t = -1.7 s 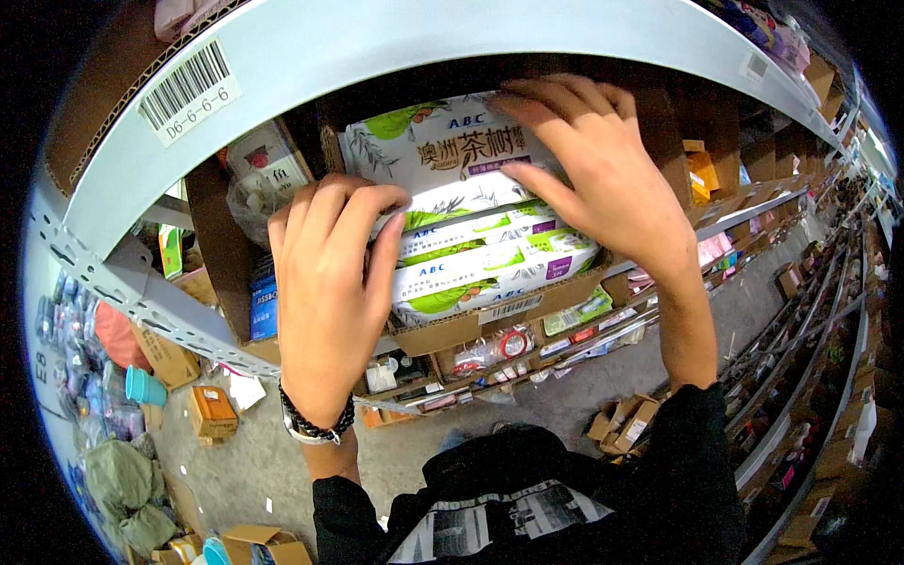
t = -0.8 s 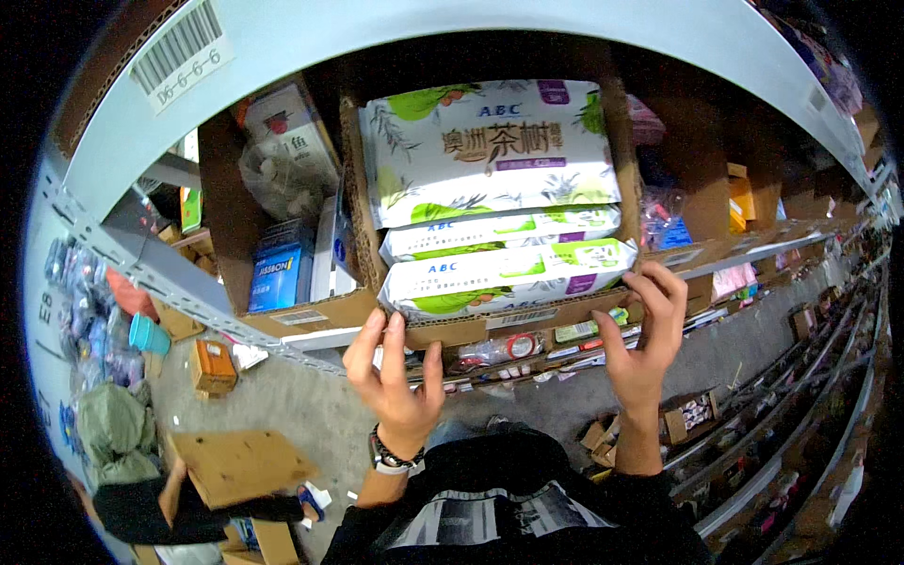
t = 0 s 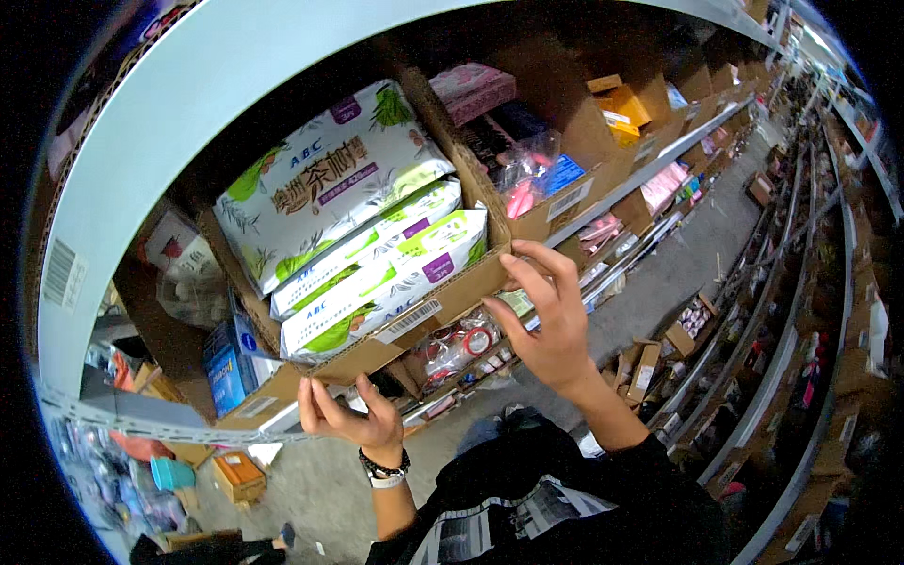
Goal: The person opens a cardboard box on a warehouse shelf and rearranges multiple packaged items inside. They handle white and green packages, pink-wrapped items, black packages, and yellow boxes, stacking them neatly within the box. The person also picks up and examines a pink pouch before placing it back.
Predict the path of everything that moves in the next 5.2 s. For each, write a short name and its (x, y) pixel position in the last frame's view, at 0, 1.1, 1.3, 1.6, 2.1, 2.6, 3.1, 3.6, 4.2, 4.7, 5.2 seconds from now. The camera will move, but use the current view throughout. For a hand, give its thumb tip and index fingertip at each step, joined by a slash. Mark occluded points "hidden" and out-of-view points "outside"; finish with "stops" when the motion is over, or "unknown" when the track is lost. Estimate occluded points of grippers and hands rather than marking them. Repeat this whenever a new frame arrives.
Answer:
cardboard box of white and green packs: (360, 268) (384, 252) stops
cardboard box of assorted packs: (516, 148) (536, 134) (554, 155) (566, 173) (547, 180) (554, 170) (565, 161) stops
clear bag of pink tubes: (525, 177) (525, 177) (525, 177) (525, 177) (570, 254) (576, 157) (581, 98) (590, 149) (468, 263) (527, 341) (540, 339)
single pink tube: hidden (614, 183) (614, 183) (614, 183) (614, 183) (614, 183) (614, 183) (614, 183) (614, 183) (605, 177) (591, 167)
left hand: (354, 376)/(310, 377) (530, 314)/(540, 284) (567, 300)/(590, 270) (597, 313)/(615, 295) (597, 328)/(613, 300) (587, 323)/(607, 290) (580, 181)/(547, 97) (563, 169)/(563, 138) (515, 247)/(452, 232) (575, 381)/(497, 320) (559, 357)/(519, 312)
right hand: (495, 299)/(506, 256) (587, 211)/(581, 188) (622, 251)/(615, 226) (652, 263)/(634, 239) (587, 218)/(563, 208) (616, 139)/(614, 124) (614, 147)/(592, 87) (609, 151)/(576, 94) (633, 151)/(617, 117) (599, 194)/(585, 185) (596, 207)/(532, 106)

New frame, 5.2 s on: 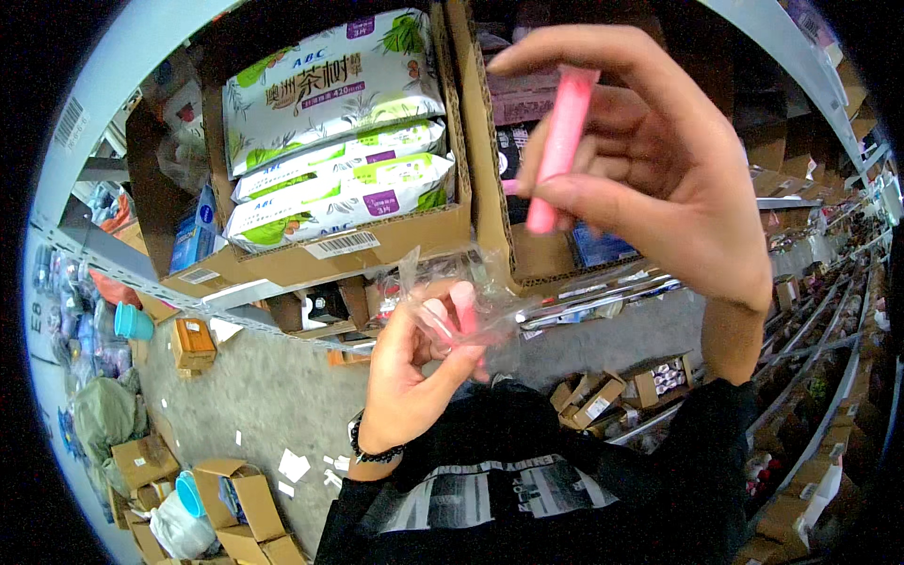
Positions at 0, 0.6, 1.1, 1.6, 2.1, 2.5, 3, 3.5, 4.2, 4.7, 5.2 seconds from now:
cardboard box of assorted packs: (544, 141) (544, 141) (544, 141) (544, 141) (544, 141) (544, 141) (544, 141) (544, 141) (544, 141) (565, 133) (548, 137)
clear bag of pink tubes: (456, 318) (450, 321) (441, 356) (484, 369) (491, 366) (492, 361) (467, 339) (542, 302) (518, 242) (542, 242) (529, 240)
single pink tube: (559, 148) (451, 262) (455, 341) (487, 356) (493, 353) (494, 350) (472, 332) hidden hidden hidden hidden
pink soft pack: (523, 93) (523, 93) (523, 93) (488, 95) outside hidden hidden hidden hidden hidden hidden
black pack with pink trim: (516, 158) (516, 158) (516, 158) (516, 158) (516, 158) (531, 133) (518, 116) stops
left hand: (474, 345)/(453, 282) (467, 353)/(452, 291) (464, 374)/(451, 319) (503, 393)/(496, 342) (509, 388)/(504, 342) (506, 381)/(502, 340) (495, 374)/(476, 312) (551, 358)/(523, 289) (505, 267)/(499, 213) (533, 263)/(510, 227) (537, 269)/(510, 256)
right hand: (549, 197)/(497, 55) (473, 298)/(421, 257) (496, 310)/(475, 291) (528, 105)/(513, 94) (590, 34)/(587, 20) (561, 104)/(572, 91) (563, 173)/(531, 121) (623, 346)/(575, 215) (542, 248)/(531, 215) (571, 241)/(555, 197) (608, 181)/(599, 166)

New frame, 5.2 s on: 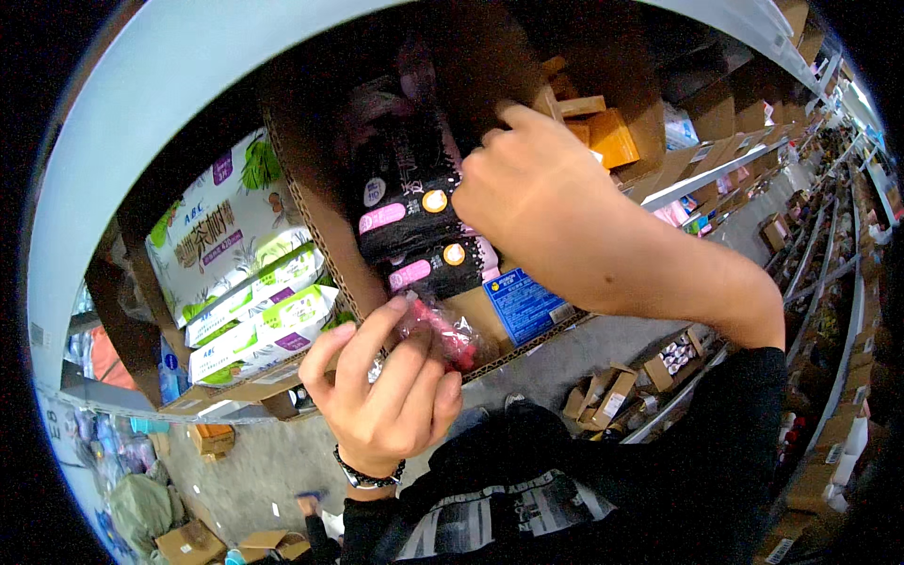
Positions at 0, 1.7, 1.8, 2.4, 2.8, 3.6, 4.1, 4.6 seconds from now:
cardboard box of assorted packs: (431, 219) (431, 233) (434, 233) (426, 233) (422, 234) (404, 220) (404, 220) (428, 216)
clear bag of pink tubes: (441, 333) (435, 336) (438, 337) (431, 336) (426, 333) (426, 320) (427, 310) (441, 324)
blue Jissbon box: (524, 302) (524, 302) (524, 302) (505, 313) (457, 297) (454, 302) (445, 192) (509, 331)
blue Jissbon box: hidden hidden hidden (519, 303) (510, 277) (547, 222) (494, 204) (522, 326)
left hand: (449, 366)/(426, 353) (449, 367)/(421, 359) (450, 368)/(420, 361) (450, 365)/(431, 358) (449, 362)/(430, 360) (448, 342)/(470, 328) (504, 393)/(445, 345) (474, 363)/(443, 364)
right hand: (521, 232)/(508, 216) (538, 297)/(521, 271) (535, 303)/(520, 272) (549, 300)/(508, 255) (550, 282)/(486, 246) (555, 222)/(503, 94) (516, 228)/(436, 145) (540, 299)/(520, 286)

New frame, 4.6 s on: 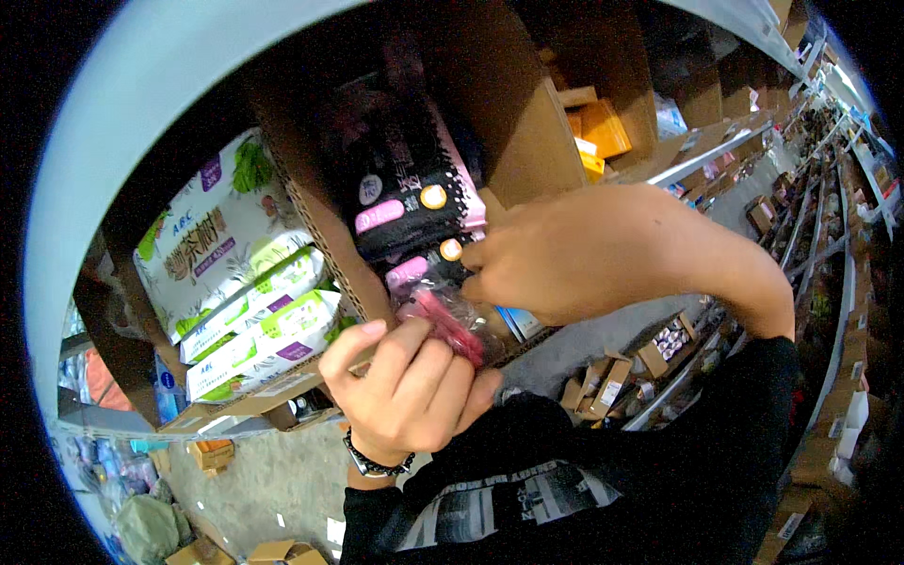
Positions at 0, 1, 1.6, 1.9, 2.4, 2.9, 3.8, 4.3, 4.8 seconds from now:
cardboard box of assorted packs: (431, 212) (429, 227) (428, 222) (433, 225) (426, 231) (424, 228) (416, 230) (416, 227) (417, 222)
blue Jissbon box: (516, 325) (518, 297) stops
blue Jissbon box: (528, 319) (528, 287) stops
pink soft pack: hidden hidden hidden hidden hidden hidden (350, 127) (379, 110) (379, 110)
right hand: (543, 290)/(521, 279) (392, 185)/(411, 178) (341, 88)/(337, 77) (326, 89)/(321, 77) (350, 57)/(340, 45) (369, 24)/(338, 1) (323, 93)/(304, 67) (324, 93)/(304, 64) (417, 123)/(405, 69)

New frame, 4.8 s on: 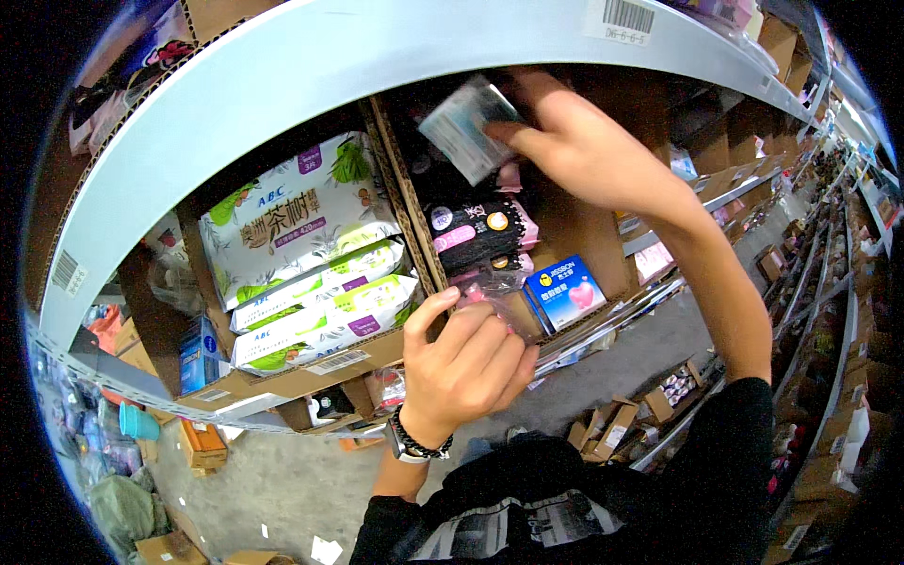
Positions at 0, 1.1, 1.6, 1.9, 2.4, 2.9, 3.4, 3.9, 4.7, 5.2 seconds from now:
cardboard box of assorted packs: (494, 226) (529, 235) (517, 240) (512, 246) (508, 247) (511, 237) (527, 222) (528, 224) (525, 232) (497, 212)
clear bag of pink tubes: (483, 297) (493, 286) (494, 309) stops
silver box: (470, 129) (580, 202) (557, 258) (525, 284) (520, 290) (523, 290) (533, 286) stops
black and pink floral pack: hidden hidden hidden hidden hidden hidden hidden hidden (436, 125) (669, 235)
black and pink floral pack: hidden hidden hidden hidden hidden hidden hidden hidden (425, 147) (633, 356)
left hand: (524, 341)/(508, 348) (511, 346)/(512, 324) (507, 358)/(482, 357) (508, 357)/(484, 355) (512, 359)/(488, 355) (511, 360)/(490, 354) (501, 356)/(482, 356) (506, 352)/(488, 355) (507, 344)/(490, 351) (526, 347)/(508, 339)
right hand: (494, 152)/(486, 107) (615, 241)/(594, 205) (597, 299)/(572, 278) (589, 311)/(544, 298) (573, 317)/(536, 307) (574, 304)/(548, 285) (486, 214)/(508, 189) (497, 248)/(444, 170) (455, 140)/(451, 121) (734, 356)/(750, 319)

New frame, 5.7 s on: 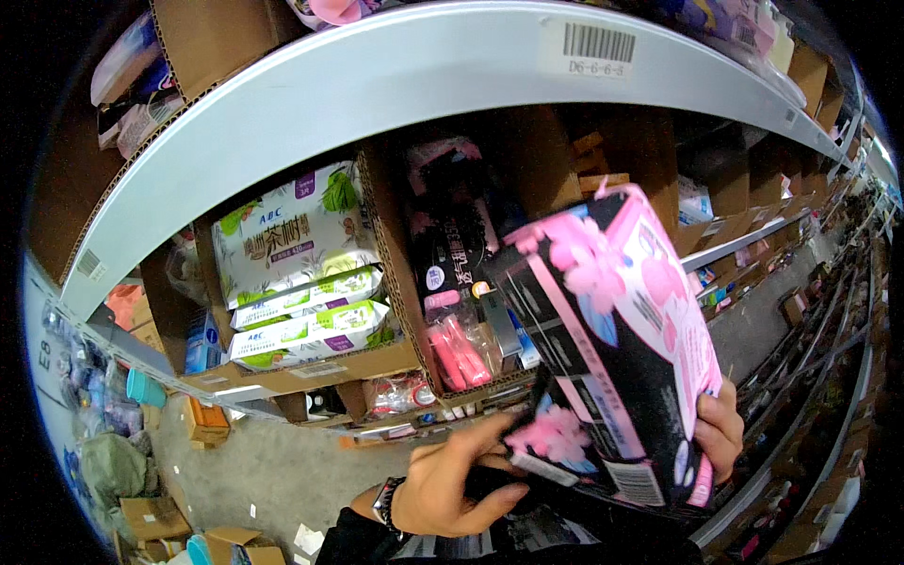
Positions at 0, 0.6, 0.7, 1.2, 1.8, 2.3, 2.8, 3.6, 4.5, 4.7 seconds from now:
cardboard box of assorted packs: (473, 254) (473, 254) (473, 254) (473, 254) (473, 254) (473, 254) (473, 254) (478, 269) stops
black pack with pink trim: (455, 257) (455, 257) (455, 257) (455, 257) (455, 257) (455, 257) (455, 257) (452, 223) (446, 199) (424, 205)
black and pink floral pack: (621, 332) (420, 310) (408, 320) (375, 313) (610, 334) (557, 486) (706, 347) hidden hidden hidden
black and pink floral pack: (558, 441) (378, 410) (371, 428) (415, 423) (362, 377) (433, 463) (604, 333) hidden hidden hidden
left hand: (520, 483)/(500, 414) (475, 475)/(340, 358) (463, 488)/(322, 372) (385, 419)/(323, 367) (352, 433)/(249, 383) (553, 536)/(323, 396) (564, 491)/(508, 387) (453, 379)/(452, 351) stops
right hand: (663, 443)/(686, 430) (535, 468)/(519, 411) (507, 462)/(490, 408) (508, 370)/(467, 317) (739, 245)/(697, 246) (600, 421)/(607, 383) (652, 436)/(665, 310) (466, 200)/(465, 219) (476, 165)/(475, 156) (480, 167)/(479, 158)

